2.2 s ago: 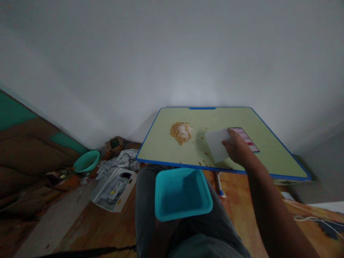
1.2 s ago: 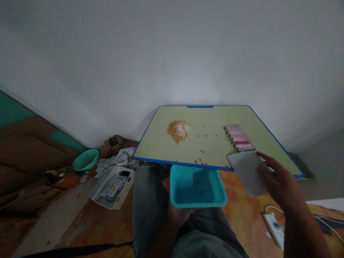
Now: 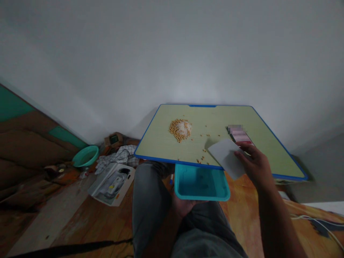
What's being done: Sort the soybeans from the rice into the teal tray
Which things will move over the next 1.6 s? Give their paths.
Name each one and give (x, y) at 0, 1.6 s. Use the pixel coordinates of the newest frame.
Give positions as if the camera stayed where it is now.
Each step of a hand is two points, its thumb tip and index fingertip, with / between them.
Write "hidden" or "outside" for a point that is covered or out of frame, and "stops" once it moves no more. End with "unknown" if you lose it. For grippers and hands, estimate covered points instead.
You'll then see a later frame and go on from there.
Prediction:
white plastic scraper card: (228, 158) (208, 154)
right hand: (233, 151)/(233, 145) (214, 147)/(213, 142)

